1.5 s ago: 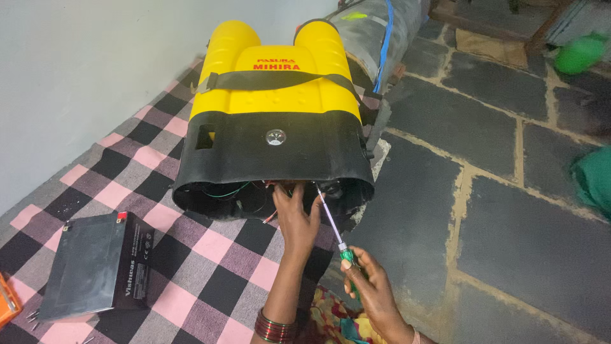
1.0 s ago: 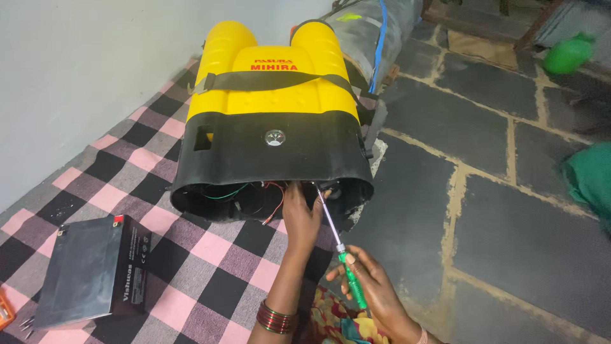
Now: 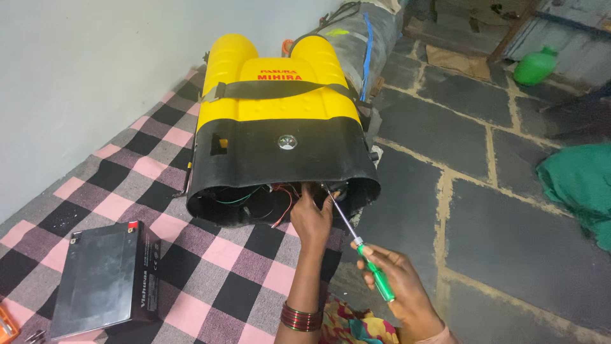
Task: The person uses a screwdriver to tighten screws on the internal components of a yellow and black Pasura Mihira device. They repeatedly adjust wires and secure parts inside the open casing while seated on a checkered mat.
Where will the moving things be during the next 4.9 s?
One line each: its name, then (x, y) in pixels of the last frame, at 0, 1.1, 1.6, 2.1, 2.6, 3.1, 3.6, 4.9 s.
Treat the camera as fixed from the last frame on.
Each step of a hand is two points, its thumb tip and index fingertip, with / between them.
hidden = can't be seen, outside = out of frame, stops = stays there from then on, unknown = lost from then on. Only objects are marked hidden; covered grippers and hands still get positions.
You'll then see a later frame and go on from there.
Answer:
right hand: (366, 252)/(354, 245) (368, 257)/(351, 254) (370, 263)/(373, 241) (371, 255)/(354, 251) (357, 255)/(361, 237) (362, 249)/(351, 240) (354, 259)/(353, 241) (362, 249)/(345, 249)

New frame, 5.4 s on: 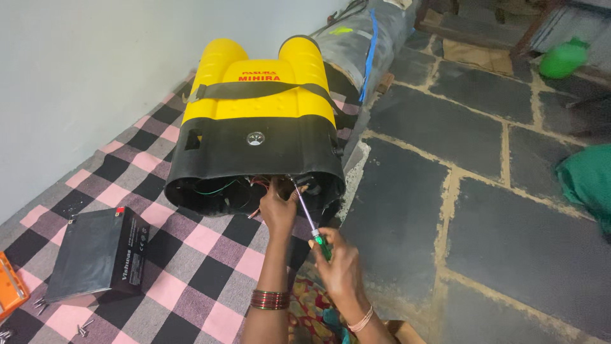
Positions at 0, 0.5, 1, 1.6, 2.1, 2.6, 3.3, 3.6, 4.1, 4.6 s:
right hand: (314, 245)/(319, 233) (325, 235)/(311, 234) (309, 241)/(314, 230) (322, 233)/(307, 230) (311, 242)/(314, 227) (316, 234)/(316, 226) (322, 233)/(308, 232) (316, 239)/(316, 229) (318, 241)/(320, 234) (316, 240)/(329, 225)

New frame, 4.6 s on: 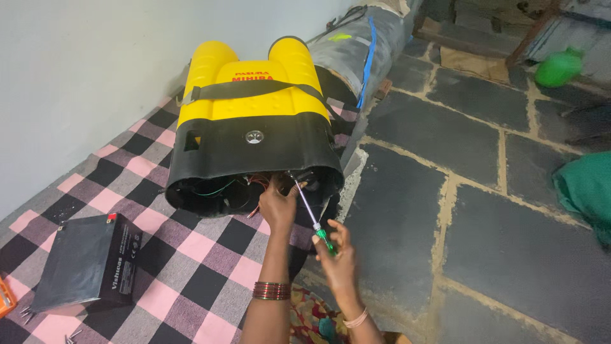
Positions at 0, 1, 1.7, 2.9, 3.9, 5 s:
green-handled screwdriver: (318, 229) (313, 232) (315, 228) (313, 253) (267, 270) (280, 205)
left hand: (302, 183)/(283, 172) (300, 184)/(287, 175) (303, 183)/(281, 173) (302, 196)/(277, 174) (194, 260)/(197, 252) (209, 262)/(210, 254)
right hand: (314, 239)/(327, 224) (313, 239)/(311, 229) (313, 233)/(317, 228) (316, 265)/(309, 252) (269, 281)/(270, 267) (280, 206)/(281, 199)

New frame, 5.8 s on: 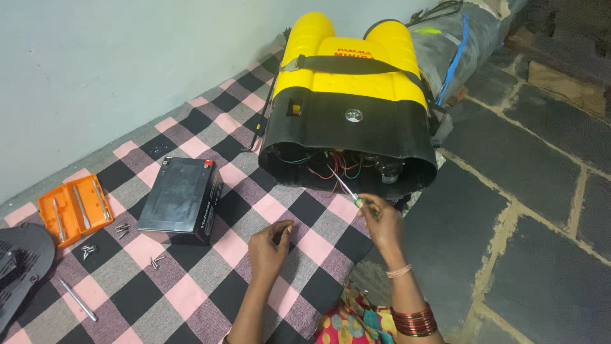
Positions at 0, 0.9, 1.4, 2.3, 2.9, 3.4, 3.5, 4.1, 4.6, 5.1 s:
green-handled screwdriver: (358, 202) (371, 234) (395, 236) (389, 239) stops
red wires: (335, 172) (335, 172) (335, 172) (345, 167) (347, 166) (346, 167) (348, 168) (344, 168) stops
left hand: (290, 228)/(290, 221) (332, 196)/(329, 191) (337, 190)/(335, 188) (337, 187)/(347, 175) (339, 185)/(344, 179) (337, 183)/(344, 174) (336, 179)/(344, 173) (339, 195)/(344, 182) (342, 190)/(338, 182) (351, 199)/(345, 179)
right hand: (361, 207)/(359, 197) (378, 245)/(375, 231) (404, 244)/(396, 238) (401, 245)/(392, 244) stops

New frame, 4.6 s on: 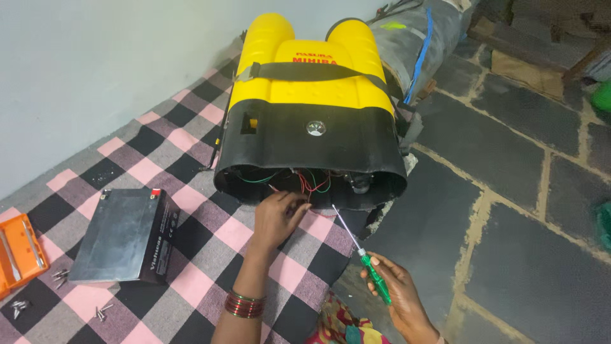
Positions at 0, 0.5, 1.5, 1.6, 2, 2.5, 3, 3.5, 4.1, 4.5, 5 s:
red wires: (307, 185) (307, 186) (308, 186) (307, 186) (304, 185) (307, 188) (316, 176) (321, 177) (318, 175) (322, 176) hidden
left hand: (309, 208)/(304, 199) (320, 216)/(311, 195) (301, 217)/(312, 211) (307, 214)/(310, 210) (305, 210)/(308, 203) (308, 199)/(310, 190) (319, 179)/(321, 172) (318, 185)/(317, 180) (316, 179)/(319, 173) (323, 182)/(326, 173) (330, 173)/(323, 169)

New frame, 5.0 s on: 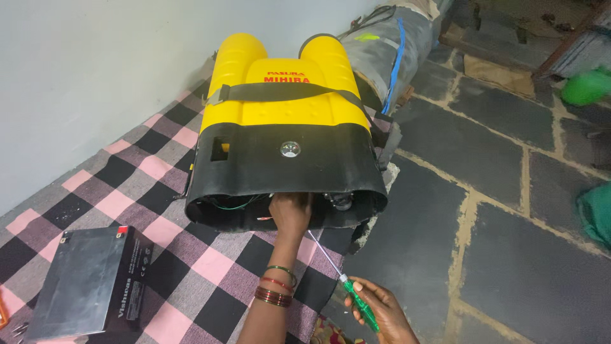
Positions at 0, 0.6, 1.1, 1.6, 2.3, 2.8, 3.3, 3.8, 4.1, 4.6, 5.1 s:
red wires: hidden hidden hidden (311, 202) (295, 201) (296, 202) (289, 206) (289, 201) stops
left hand: (309, 193)/(302, 190) (308, 186)/(299, 182) (309, 191)/(302, 187) (301, 197)/(297, 192) (290, 211)/(290, 203) (284, 210)/(281, 196) (264, 211)/(269, 204) (298, 209)/(285, 211) (293, 210)/(288, 205) (295, 217)/(287, 201) (299, 218)/(296, 202)

